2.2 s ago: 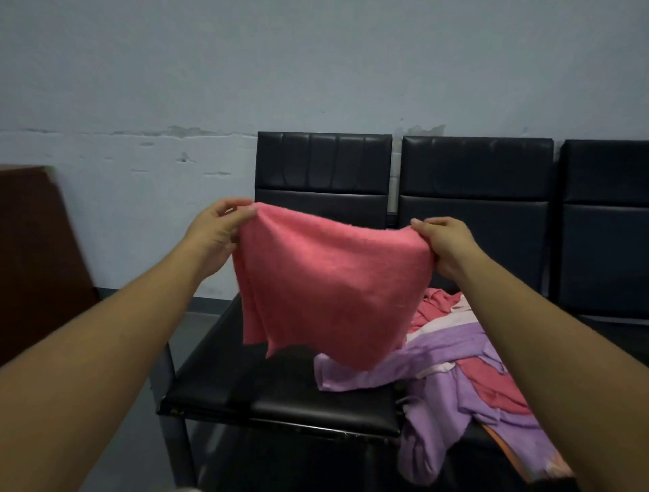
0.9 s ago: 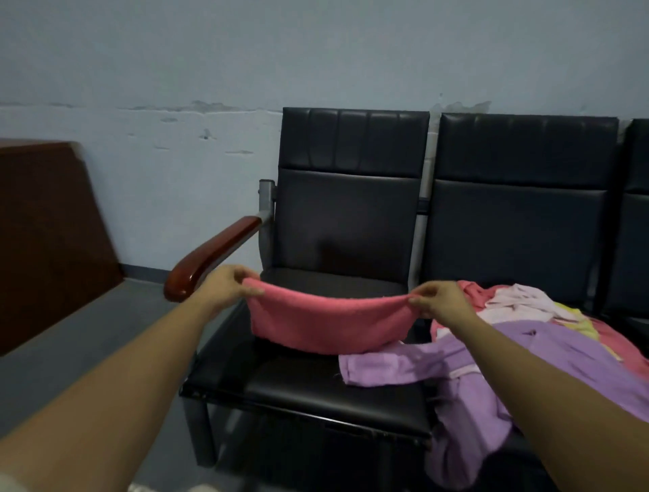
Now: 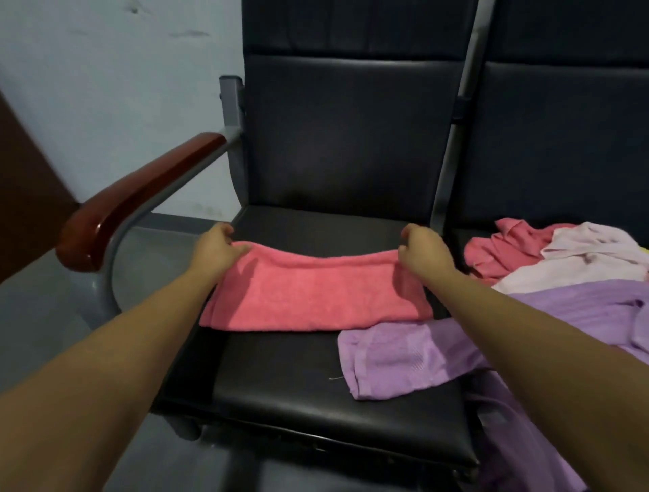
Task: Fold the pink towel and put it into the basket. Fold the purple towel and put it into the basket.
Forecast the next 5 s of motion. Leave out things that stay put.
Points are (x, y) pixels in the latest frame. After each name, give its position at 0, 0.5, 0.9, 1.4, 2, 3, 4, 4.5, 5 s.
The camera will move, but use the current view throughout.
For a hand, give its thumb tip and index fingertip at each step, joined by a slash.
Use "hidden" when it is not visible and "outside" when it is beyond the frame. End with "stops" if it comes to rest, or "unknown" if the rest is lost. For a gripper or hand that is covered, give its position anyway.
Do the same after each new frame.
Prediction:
coral pink towel: (318, 292) (317, 287) (316, 287) (356, 283) (330, 288) (328, 303) outside outside outside
left hand: (250, 247)/(232, 238) (255, 293)/(230, 293) (264, 268)/(265, 248) (281, 295)/(264, 286) (276, 288)/(269, 290) (316, 280)/(299, 289) outside outside outside
right hand: (404, 249)/(404, 243) (314, 294)/(329, 270) (315, 294)/(329, 272) (301, 295)/(323, 271) (309, 309)/(313, 286) (349, 288)/(349, 293) outside outside outside

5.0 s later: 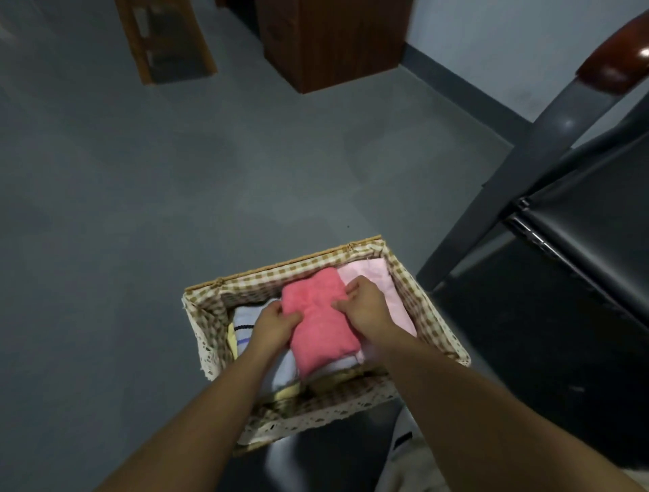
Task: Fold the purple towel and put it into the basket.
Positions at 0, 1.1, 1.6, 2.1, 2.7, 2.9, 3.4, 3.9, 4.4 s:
left hand: (298, 316)/(295, 314) outside outside outside outside outside outside outside outside
right hand: (335, 306)/(347, 297) outside outside outside outside outside outside outside outside

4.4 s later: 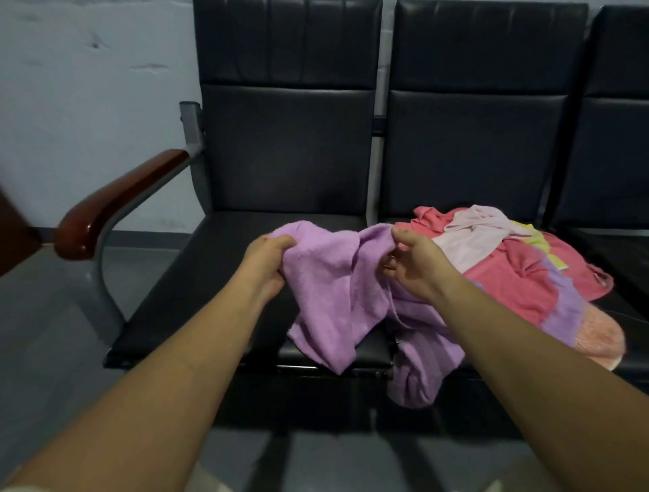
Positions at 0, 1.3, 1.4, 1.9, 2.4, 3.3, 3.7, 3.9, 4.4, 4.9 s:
purple towel: (337, 289) (309, 254) (310, 225) (316, 218) (310, 234) (290, 261) (291, 280) (300, 303) (302, 294) (303, 283)
left hand: (295, 248)/(297, 238) (185, 110)/(180, 94) (169, 78)/(166, 63) (189, 126)/(193, 138) (211, 147)/(208, 146) (205, 252)/(208, 247) (206, 280)/(205, 288) (208, 296)/(209, 305) (220, 252)/(224, 256) (226, 256)/(223, 251)
right hand: (390, 233)/(376, 235) (444, 133)/(436, 115) (445, 113)/(436, 99) (435, 111)/(425, 115) (394, 150)/(389, 147) (384, 251)/(383, 250) (402, 283)/(397, 282) (396, 281)/(395, 282) (380, 265)/(380, 267) (368, 255)/(369, 246)

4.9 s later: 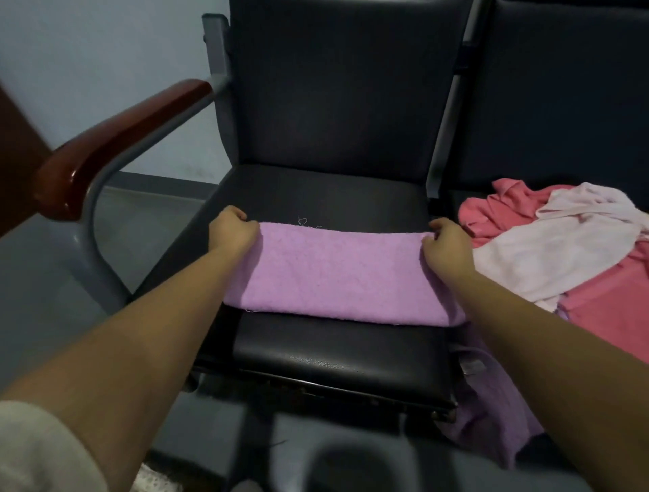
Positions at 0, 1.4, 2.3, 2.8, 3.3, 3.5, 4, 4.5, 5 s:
purple towel: (343, 275) (354, 289) (317, 288) (319, 309) (318, 312) (305, 294) (92, 273) outside outside
left hand: (248, 225)/(245, 217) (268, 284)/(259, 292) (255, 278)/(244, 272) (299, 256)/(293, 268) (317, 288)/(301, 296) (297, 269)/(290, 262) outside outside outside
right hand: (428, 240)/(431, 228) (315, 318)/(329, 282) (298, 317)/(293, 301) (330, 286)/(335, 292) (338, 309)/(341, 297) (330, 281)/(319, 287) (61, 269)/(40, 278) outside outside

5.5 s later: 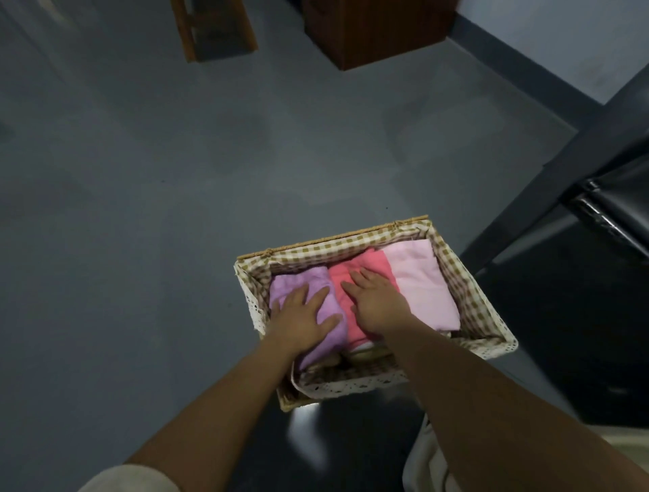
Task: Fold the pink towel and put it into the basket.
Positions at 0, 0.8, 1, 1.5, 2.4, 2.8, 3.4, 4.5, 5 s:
left hand: (335, 313)/(325, 286) (429, 161)/(403, 141) outside outside unknown
right hand: (349, 296)/(341, 275) (517, 163)/(535, 140) outside unknown

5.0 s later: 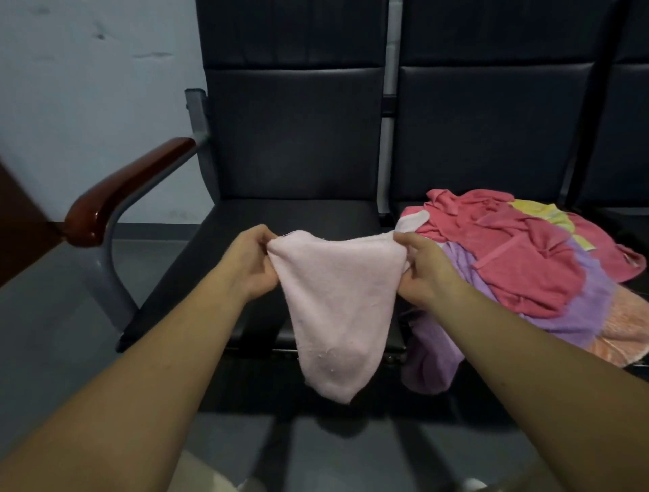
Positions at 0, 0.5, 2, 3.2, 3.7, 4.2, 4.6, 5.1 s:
pale pink towel: (340, 304) (310, 319) (308, 211) (269, 282) (288, 302) (297, 273) (285, 276) (298, 281)
left hand: (283, 248)/(297, 246) (262, 226)/(263, 219) (205, 95)/(209, 98) (185, 260)/(190, 265) (198, 263)/(201, 266) (224, 240)/(221, 239) (248, 264)/(206, 262) (243, 279)/(226, 258)
right hand: (390, 238)/(385, 240) (385, 214)/(380, 219) (425, 114)/(428, 105) (402, 242)/(402, 238) (388, 252)/(388, 253) (367, 235)/(365, 231) (301, 263)/(308, 250) (292, 300)/(296, 277)

